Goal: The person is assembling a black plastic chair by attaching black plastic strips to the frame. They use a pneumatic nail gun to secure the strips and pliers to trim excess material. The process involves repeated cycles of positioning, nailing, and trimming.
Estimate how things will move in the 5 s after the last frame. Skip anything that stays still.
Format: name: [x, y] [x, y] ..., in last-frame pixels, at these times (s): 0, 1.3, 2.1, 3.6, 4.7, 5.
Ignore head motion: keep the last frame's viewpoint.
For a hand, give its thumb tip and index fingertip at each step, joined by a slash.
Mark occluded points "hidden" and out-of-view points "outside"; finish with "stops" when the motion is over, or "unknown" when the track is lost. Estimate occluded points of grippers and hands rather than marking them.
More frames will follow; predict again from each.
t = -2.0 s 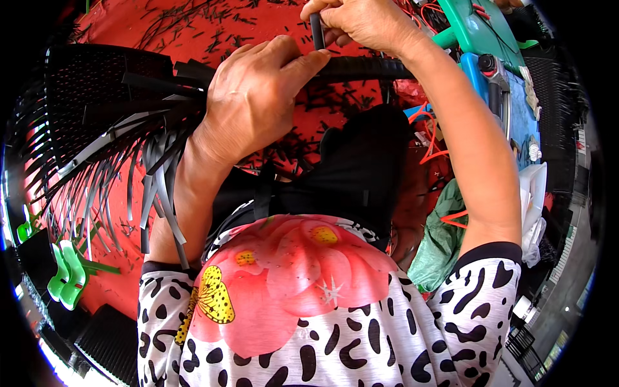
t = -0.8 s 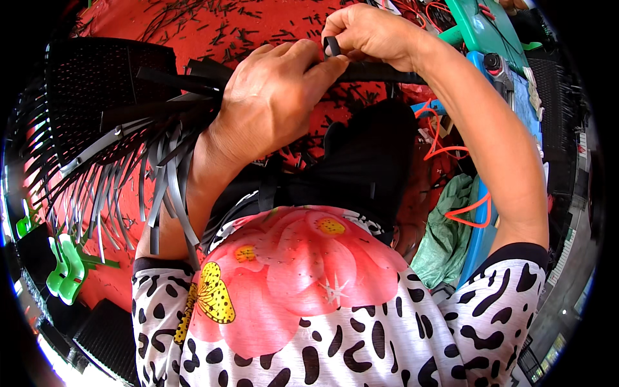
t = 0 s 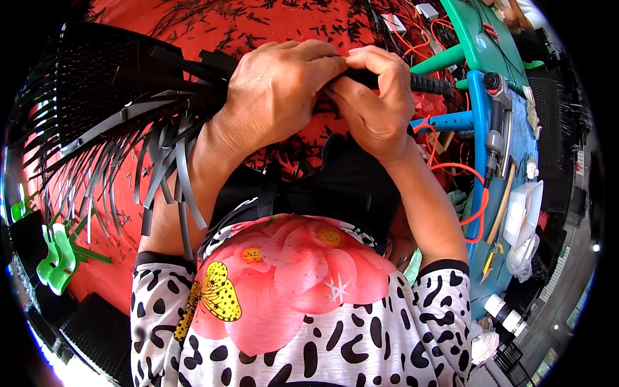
black woven plastic chair frame: [193, 87] [199, 90] [190, 86] [138, 91] [140, 91] [144, 82]
left hand: [314, 78]/[339, 59] [322, 94]/[335, 71] [292, 84]/[318, 64] [309, 88]/[320, 76] [312, 70]/[318, 60] [322, 70]/[317, 55]
right hand: [333, 89]/[337, 81] [311, 57]/[326, 65] [315, 45]/[326, 56] [320, 53]/[320, 59] [327, 41]/[327, 46] [324, 37]/[325, 41]

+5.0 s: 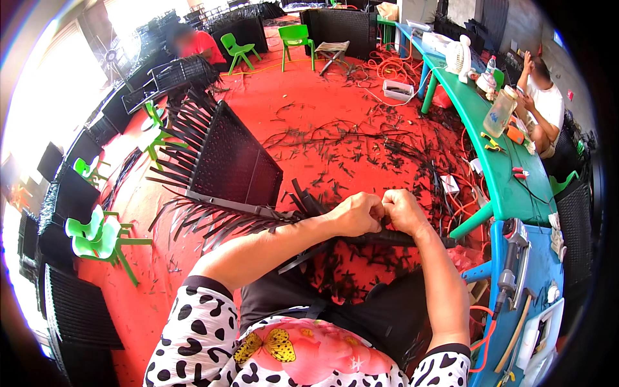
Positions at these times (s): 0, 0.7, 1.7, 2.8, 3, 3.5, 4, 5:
black woven plastic chair frame: [271, 193] [288, 200] [297, 202] [327, 200] [308, 206] [296, 204] [293, 202] [294, 212]
grey pneumatic nail gun: [512, 263] [512, 263] [512, 263] [513, 266] [512, 264] [441, 263] [408, 261] [430, 278]
left hand: [377, 228]/[377, 218] [355, 200]/[377, 180] [372, 229]/[385, 214] [369, 223]/[374, 208] [375, 225]/[379, 211] [377, 229]/[383, 219] [380, 228]/[388, 222] [375, 239]/[390, 227]
right hand: [384, 206]/[384, 209] [374, 195]/[383, 204] [376, 198]/[382, 205] [504, 257]/[511, 264] [505, 268]/[511, 272] [438, 307]/[451, 274] [410, 314]/[413, 302] [454, 312]/[464, 276]

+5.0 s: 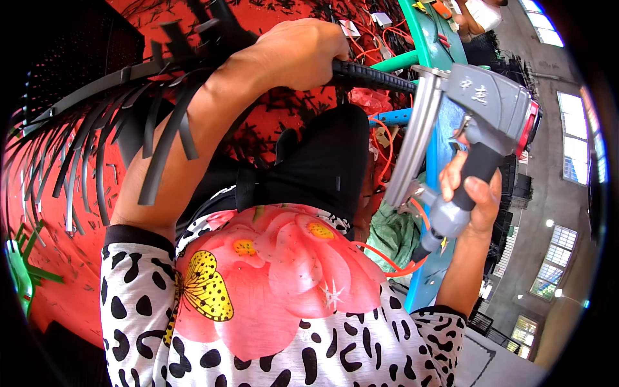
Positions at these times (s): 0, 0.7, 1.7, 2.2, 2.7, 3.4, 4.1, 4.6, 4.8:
black woven plastic chair frame: [174, 58] [239, 32] [250, 25] [213, 17] [184, 32] [189, 31] [183, 41] [190, 37] [196, 36]
grey pneumatic nail gun: [474, 140] [464, 122] [458, 122] stops
yellow-handled pliers: [453, 232] [453, 232] [441, 244] [471, 155] [399, 48] [463, 164] [479, 228] stops
left hand: [317, 72]/[335, 56] [295, 35]/[296, 29] outside [328, 20]/outside [322, 34]/[356, 2] [327, 18]/outside [332, 7]/outside [340, 177]/[353, 161] [342, 61]/[364, 55]
right hand: [471, 179]/[457, 132] [437, 116]/[447, 121] [440, 241]/[445, 237] [460, 157]/[471, 138] [374, 74]/[391, 54] [459, 163]/[464, 168] [342, 90]/[355, 73] [333, 47]/[346, 46] [350, 27]/[357, 32]

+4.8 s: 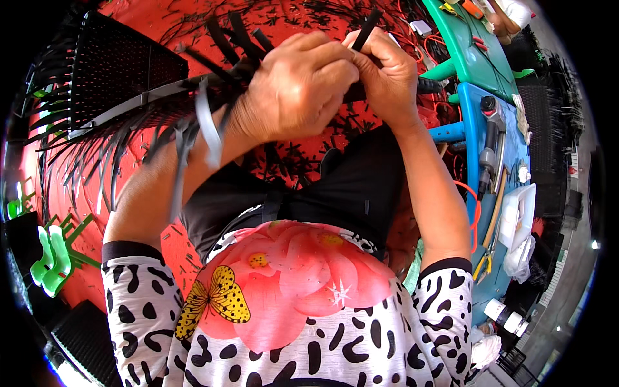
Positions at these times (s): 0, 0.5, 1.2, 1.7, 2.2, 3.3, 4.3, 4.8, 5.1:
black woven plastic chair frame: [203, 85] [199, 86] [196, 100] [210, 95] [213, 89] [208, 89] [203, 91] stops
left hand: [335, 87]/[350, 79] [324, 77]/[328, 67] [334, 99]/[329, 84] [330, 98]/[330, 79] [324, 90]/[326, 71] [315, 80]/[336, 65] [315, 87]/[338, 71] [309, 86]/[341, 75] [301, 89]/[339, 79]
right hand: [339, 51]/[349, 54] [361, 65]/[360, 68] [375, 73]/[380, 108] [320, 24]/[341, 34] [319, 26]/[334, 34] [349, 37]/[338, 36] [339, 66]/[333, 70] [350, 81]/[340, 85] [342, 84]/[341, 90]

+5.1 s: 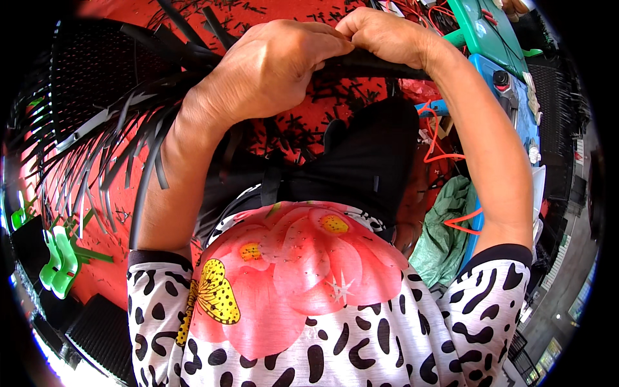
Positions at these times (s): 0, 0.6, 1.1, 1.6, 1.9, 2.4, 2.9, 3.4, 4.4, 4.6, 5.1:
black woven plastic chair frame: [184, 73] [178, 74] [174, 74] [178, 80] [190, 72] [226, 61] [209, 60] [182, 72] [173, 79] [177, 78] [179, 78]
grey pneumatic nail gun: [506, 92] [506, 92] [506, 92] [506, 92] [506, 92] [506, 92] [500, 114] [534, 129] [426, 129] [422, 128] [524, 138]
left hand: [297, 56]/[341, 43] [308, 56]/[341, 14] [306, 56]/outside [331, 67]/[324, 23] [327, 63]/[332, 38] [323, 58]/[330, 37] [316, 81]/[321, 58] [325, 66]/[329, 47] [327, 62]/[339, 51] [327, 67]/[341, 50] [319, 65]/[329, 42]
right hand: [345, 51]/[343, 57] [337, 45]/[350, 22] [358, 66]/[364, 75] [339, 7]/[345, 14] [315, 16]/[331, 23] [372, 1]/[391, 3] [488, 102]/[495, 115] [523, 139]/[521, 130] [438, 205]/[421, 134] [439, 201]/[422, 139] [517, 145]/[510, 140]

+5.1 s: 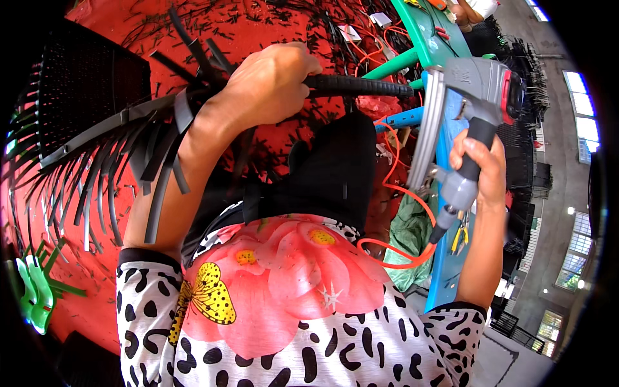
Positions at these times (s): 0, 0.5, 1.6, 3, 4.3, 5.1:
black woven plastic chair frame: [174, 95] [229, 63] [215, 54] [180, 84] [166, 99] [178, 97]
grey pneumatic nail gun: [469, 131] [469, 111] [458, 108] stops
yellow-handled pliers: [461, 233] [461, 233] [481, 236] hidden [457, 243] hidden
left hand: [300, 90]/[309, 70] [275, 70]/[288, 34] [294, 43]/outside [314, 48]/[314, 0] [305, 91]/[308, 81] [304, 94]/[306, 77]
right hand: [468, 141]/[463, 139] [443, 113]/[455, 108] [489, 223]/[493, 221] [464, 210]/[474, 217] [343, 62]/[345, 84] [322, 30]/[330, 50]

